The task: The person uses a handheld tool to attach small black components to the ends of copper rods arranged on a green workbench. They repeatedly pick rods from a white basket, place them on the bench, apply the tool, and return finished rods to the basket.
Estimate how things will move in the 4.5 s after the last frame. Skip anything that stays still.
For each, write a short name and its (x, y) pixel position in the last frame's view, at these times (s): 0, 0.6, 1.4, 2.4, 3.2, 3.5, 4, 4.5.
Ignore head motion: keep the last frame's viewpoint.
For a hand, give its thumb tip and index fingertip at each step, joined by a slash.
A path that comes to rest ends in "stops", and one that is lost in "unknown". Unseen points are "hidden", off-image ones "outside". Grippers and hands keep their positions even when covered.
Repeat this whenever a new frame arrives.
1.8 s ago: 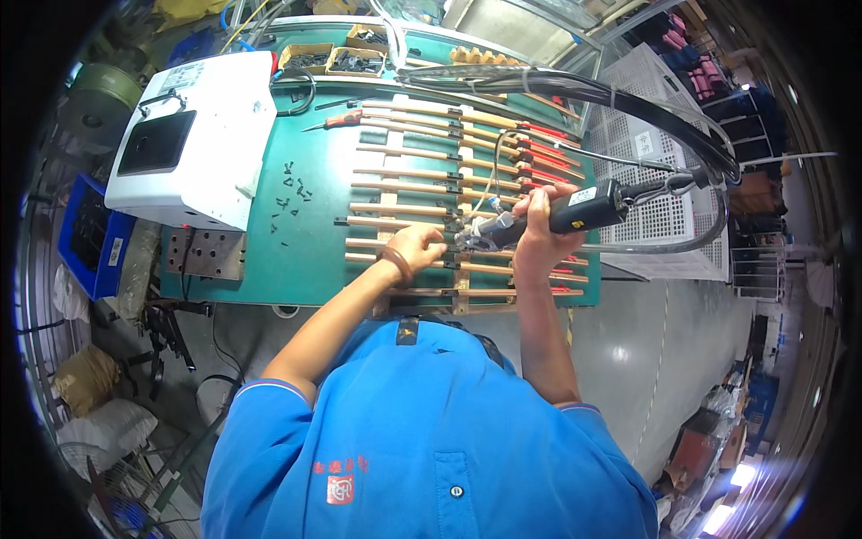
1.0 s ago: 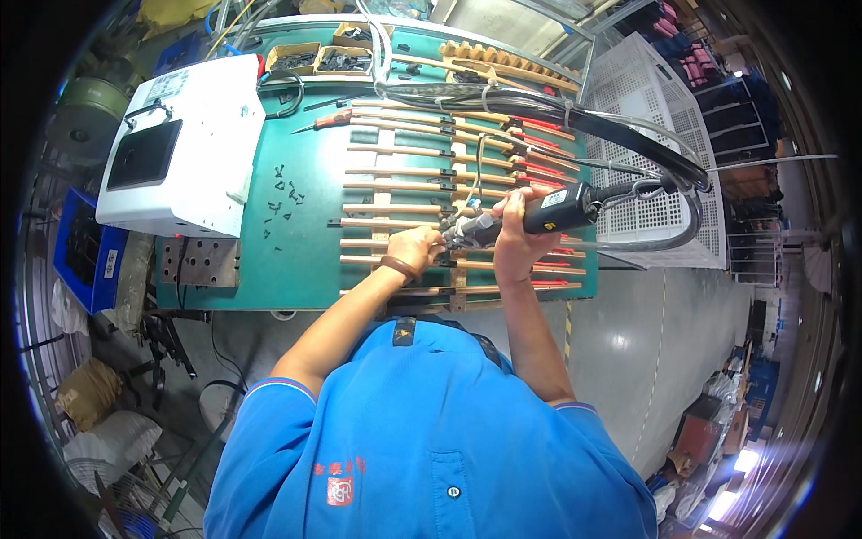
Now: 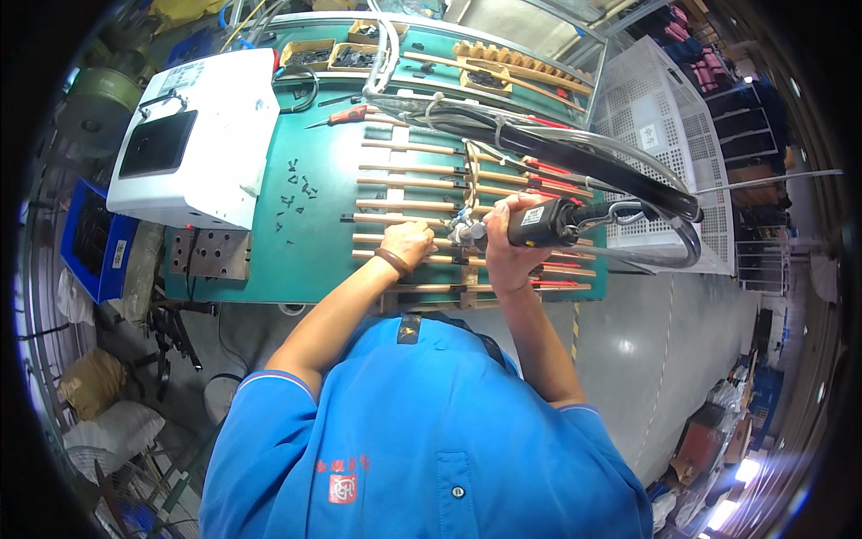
black electric screwdriver: (531, 225) (522, 223) (597, 204) (564, 229) (541, 232) (524, 235) (611, 216) (569, 249)
left hand: (434, 248)/(423, 242) (436, 247)/(425, 241) (439, 261)/(436, 250) (451, 262)/(444, 256) (437, 263)/(427, 257) (437, 260)/(427, 254) (431, 268)/(434, 257) (450, 294)/(447, 285)
right hand: (492, 209)/(514, 198) (483, 209)/(511, 194) (569, 183)/(588, 172) (534, 211)/(556, 200) (504, 217)/(527, 205) (486, 220)/(510, 206) (585, 193)/(599, 185) (537, 233)/(560, 222)

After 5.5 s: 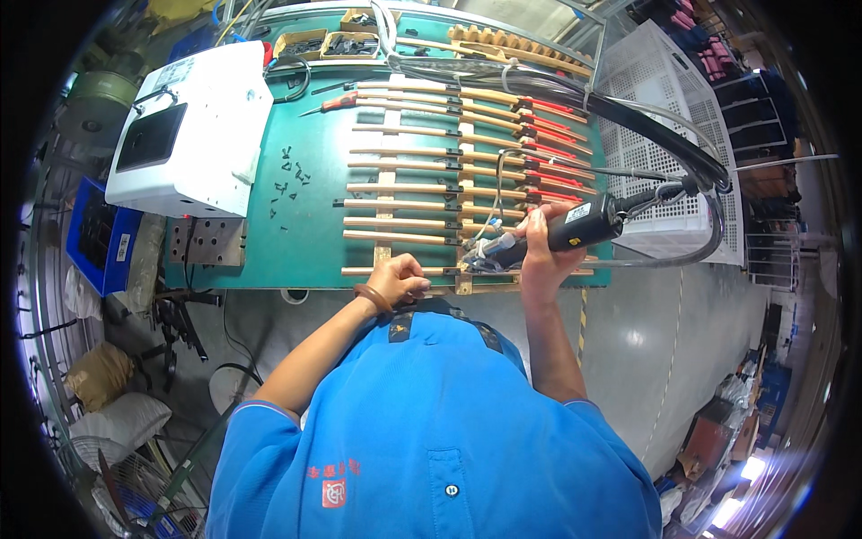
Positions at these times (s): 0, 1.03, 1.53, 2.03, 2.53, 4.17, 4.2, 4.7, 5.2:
black electric screwdriver: (563, 230) (561, 233) (559, 232) (559, 232) (554, 233) (552, 232) (552, 232) (546, 235) (551, 239)
left hand: (425, 282)/(421, 278) (445, 272)/(447, 268) (446, 275)/(446, 272) (446, 269)/(441, 270) (442, 276)/(446, 271) stops
right hand: (535, 215)/(549, 207) (530, 219)/(548, 208) (525, 220)/(544, 209) (527, 220)/(545, 208) (520, 221)/(538, 209) (517, 221)/(535, 209) (517, 220)/(535, 209) (509, 224)/(527, 211) (516, 224)/(533, 215)

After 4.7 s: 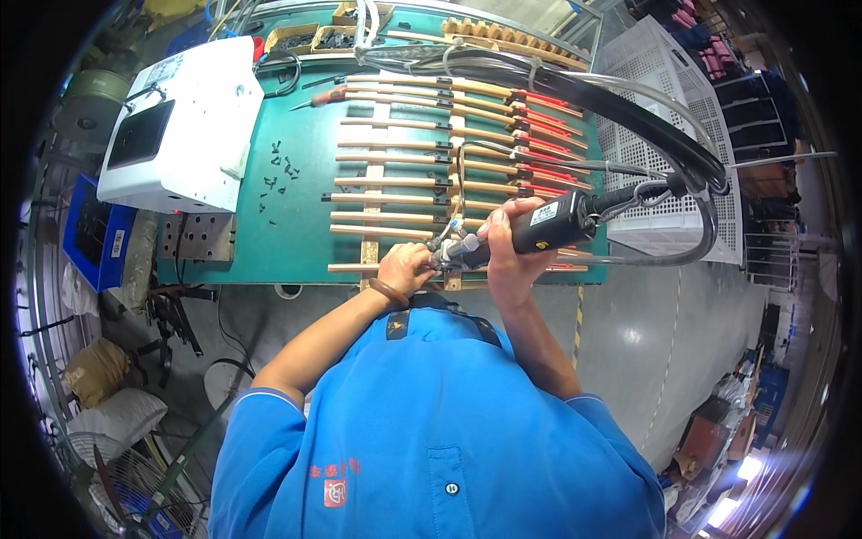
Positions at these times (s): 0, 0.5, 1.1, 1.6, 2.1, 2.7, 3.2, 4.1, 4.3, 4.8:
black electric screwdriver: (533, 229) (537, 234) (530, 236) (529, 239) (519, 243) (511, 245) (497, 257) (560, 203) (594, 171) (587, 158)
left hand: (433, 273)/(430, 265) (436, 273)/(431, 265) (437, 273)/(431, 265) (440, 274)/(433, 265) (438, 275)/(433, 265) (433, 273)/(430, 263) (419, 271)/(415, 266) (416, 269)/(415, 261) (427, 276)/(431, 258) (435, 269)/(434, 258)
right hand: (495, 217)/(514, 204) (502, 218)/(519, 208) (498, 220)/(516, 208) (489, 225)/(515, 213) (478, 230)/(505, 215) (471, 230)/(498, 218) (458, 240)/(477, 228) (529, 176)/(550, 161) (564, 146)/(586, 130) (553, 135)/(573, 123)

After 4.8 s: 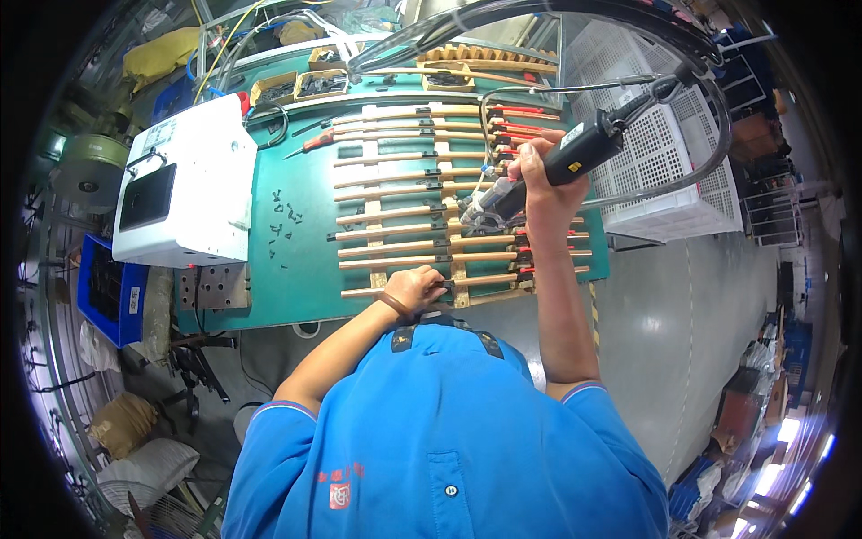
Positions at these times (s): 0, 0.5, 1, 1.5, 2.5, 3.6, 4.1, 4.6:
black electric screwdriver: (555, 166) (541, 130) (566, 127) stops
bundle of copper rods with red and black fittings: (439, 199) (439, 199) (439, 199) (439, 199) (469, 208) (467, 204) (455, 180) (461, 179)
left hand: (443, 289)/(440, 280) (439, 296)/(438, 285) (442, 291)/(447, 278) (471, 273)/(474, 273) (470, 240)/(476, 225) (469, 192)/(476, 186) (463, 163)/(465, 164) (462, 171)/(463, 160)
right hand: (524, 149)/(541, 133) (508, 126)/(530, 105) (501, 164)/(542, 121) (577, 291)/(586, 251) (573, 257)/(558, 220) (496, 181)/(465, 164) (462, 134)/(453, 116) (466, 159)/(446, 135)

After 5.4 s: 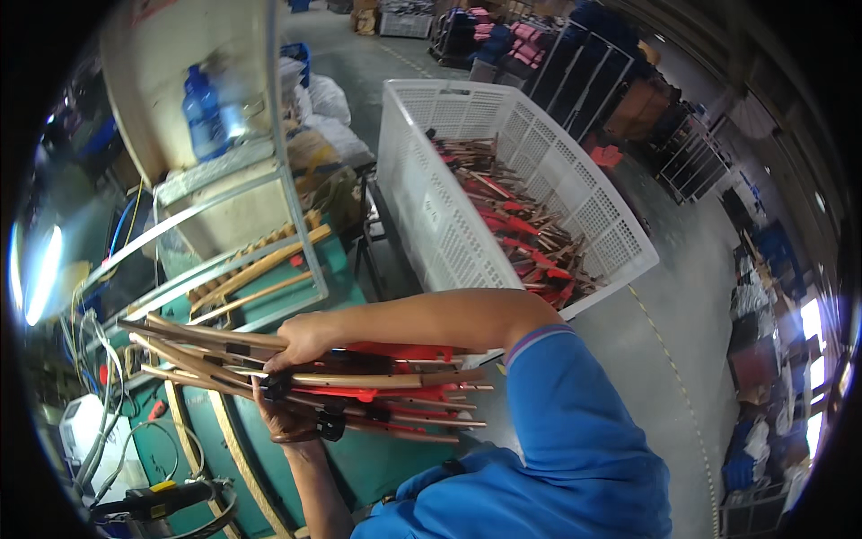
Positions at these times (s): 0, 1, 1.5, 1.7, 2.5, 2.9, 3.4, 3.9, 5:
bundle of copper rods with red and black fittings: (307, 376) (522, 144) (478, 177) (467, 178) (467, 178) hidden hidden hidden hidden
left hand: (251, 378)/(274, 354) (559, 146)/(538, 133) (501, 196)/(502, 184) (493, 198)/(487, 195) (504, 279)/(484, 250) (490, 304)/(462, 296) (498, 285)/(479, 276) (549, 509)/(543, 511) outside
right hand: (269, 373)/(292, 355) (545, 151)/(530, 144) (469, 222)/(471, 209) (484, 218)/(485, 211) (523, 209)/(522, 201) (489, 202)/(484, 192) (474, 196)/(467, 187) (547, 466)/(547, 476) outside

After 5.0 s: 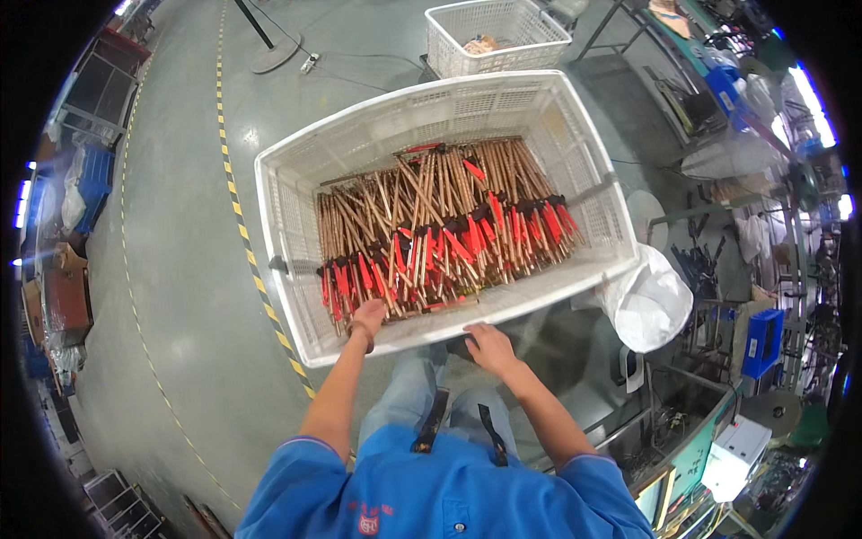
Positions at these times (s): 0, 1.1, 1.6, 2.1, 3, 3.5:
bundle of copper rods with red and black fittings: (423, 249) (441, 222) (445, 226) (410, 208) (607, 523) (642, 524)
left hand: (386, 309)/(380, 302) (437, 215)/(428, 233) (435, 219)/(440, 225) (396, 211)/(405, 213) (622, 502)/(609, 509) (658, 509)/(642, 518)
right hand: (469, 342)/(467, 330) (441, 220)/(461, 213) (441, 212)/(458, 210) (415, 211)/(417, 192) (601, 531)/(614, 515) (633, 531)/(644, 519)

